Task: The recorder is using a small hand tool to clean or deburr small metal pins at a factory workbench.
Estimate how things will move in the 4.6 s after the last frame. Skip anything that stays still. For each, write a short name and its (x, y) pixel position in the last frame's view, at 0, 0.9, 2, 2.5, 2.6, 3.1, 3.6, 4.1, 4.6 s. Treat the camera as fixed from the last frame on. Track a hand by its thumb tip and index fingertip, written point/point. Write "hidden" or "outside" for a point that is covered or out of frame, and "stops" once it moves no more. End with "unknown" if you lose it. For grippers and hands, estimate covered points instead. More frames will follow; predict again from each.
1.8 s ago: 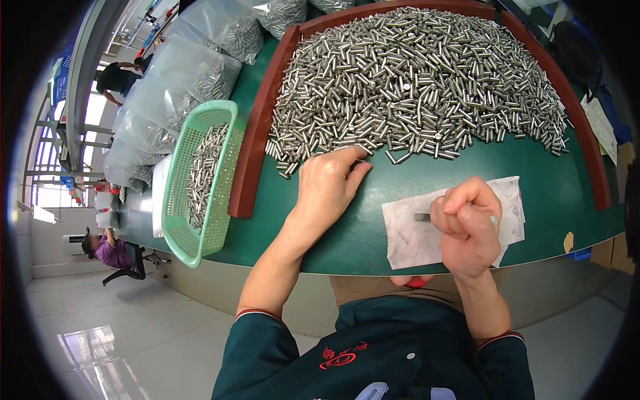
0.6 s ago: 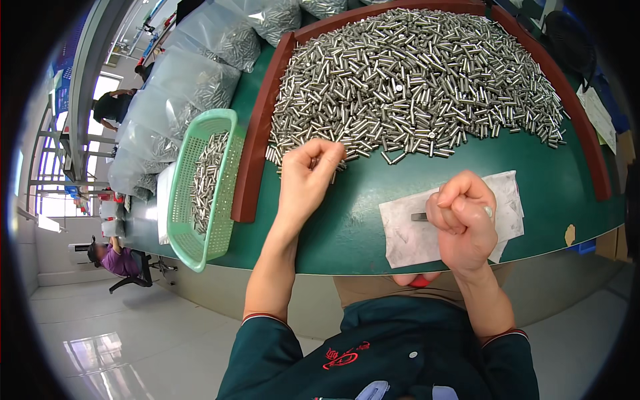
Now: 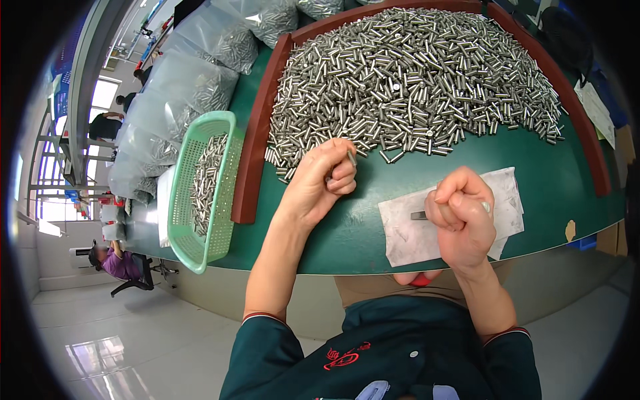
handful of small metal pins: (349, 160) (348, 169) (353, 156) (327, 160) (344, 171) (363, 166) (360, 164) stops
left hand: (345, 148)/(350, 155) (344, 147)/(361, 158) (347, 149)/(352, 155) (350, 150)/(353, 151) (365, 162)/(359, 157) (375, 166)/(366, 162) (369, 161)/(362, 161) (350, 161)/(349, 157) (352, 156)/(366, 151)

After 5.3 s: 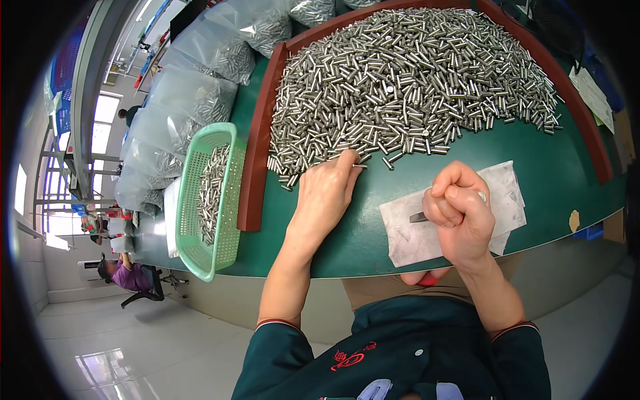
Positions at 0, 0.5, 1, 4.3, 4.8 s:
handful of small metal pins: (358, 166) (343, 163) (326, 175) (371, 180) (363, 165)
left hand: (354, 168)/(351, 161) (337, 156)/(335, 167) (327, 146)/(337, 166) (381, 180)/(374, 172) (357, 159)/(368, 160)

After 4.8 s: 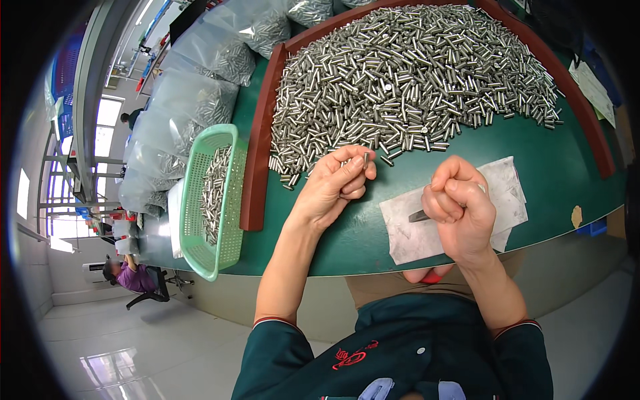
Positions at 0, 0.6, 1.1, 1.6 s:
left hand: (358, 157)/(369, 158) (357, 154)/(369, 156) (394, 163)/(378, 165) (203, 148)/(210, 153)

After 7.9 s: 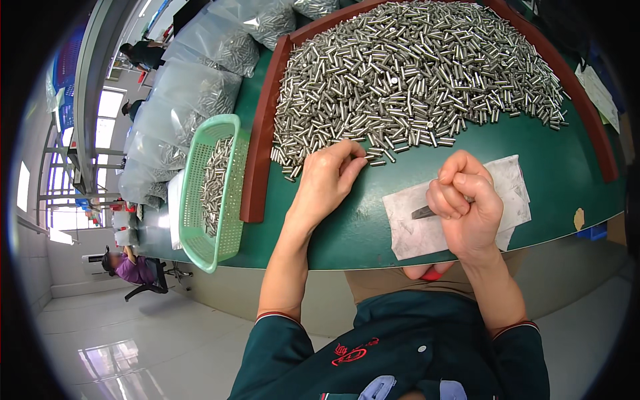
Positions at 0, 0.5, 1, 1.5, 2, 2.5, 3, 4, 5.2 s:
small metal deburring blade: (422, 212) (423, 209) (424, 206) (424, 204) (414, 205) (416, 206) (412, 206) (406, 207) (407, 204)
handful of small metal pins: (354, 157) (351, 148) (352, 151) (400, 205) (399, 207) (398, 209) (399, 211) hidden hidden
left hand: (358, 161)/(355, 156) (347, 147)/(349, 151) (348, 149)/(351, 155) (389, 209)/(385, 207) (389, 210)/(387, 207) (387, 213)/(381, 212) (389, 214)/(383, 215) (341, 170)/(334, 164) (402, 184)/(382, 175)

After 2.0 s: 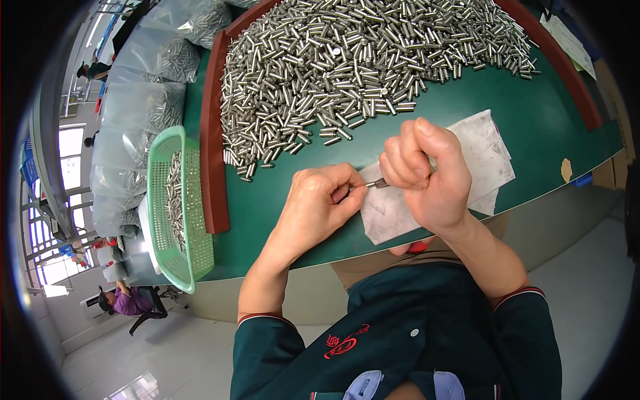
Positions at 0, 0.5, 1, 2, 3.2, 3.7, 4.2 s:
left hand: (357, 191)/(354, 188) (356, 194)/(349, 195) (358, 195)/(352, 197) (299, 157)/(290, 152) (367, 159)/(343, 154) (349, 149)/(336, 142) (332, 155)/(313, 148)
right hand: (421, 118)/(426, 172) (403, 131)/(411, 177) (390, 150)/(403, 191) (418, 129)/(428, 175) (409, 123)/(420, 172) (412, 128)/(425, 171) (414, 127)/(426, 172)

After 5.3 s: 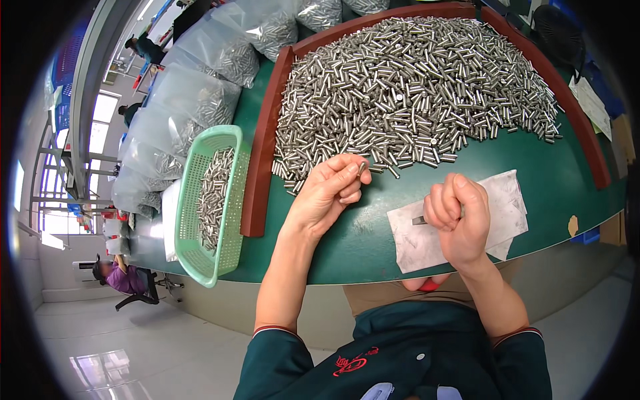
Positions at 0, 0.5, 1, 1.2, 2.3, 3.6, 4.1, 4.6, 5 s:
single small metal pin: hidden hidden hidden hidden hidden hidden (382, 167) (380, 167) (401, 208)
left hand: (354, 165)/(364, 164) (339, 151)/(355, 163) (200, 180)/(191, 176) (240, 149)/(231, 147) (377, 181)/(370, 173) unknown

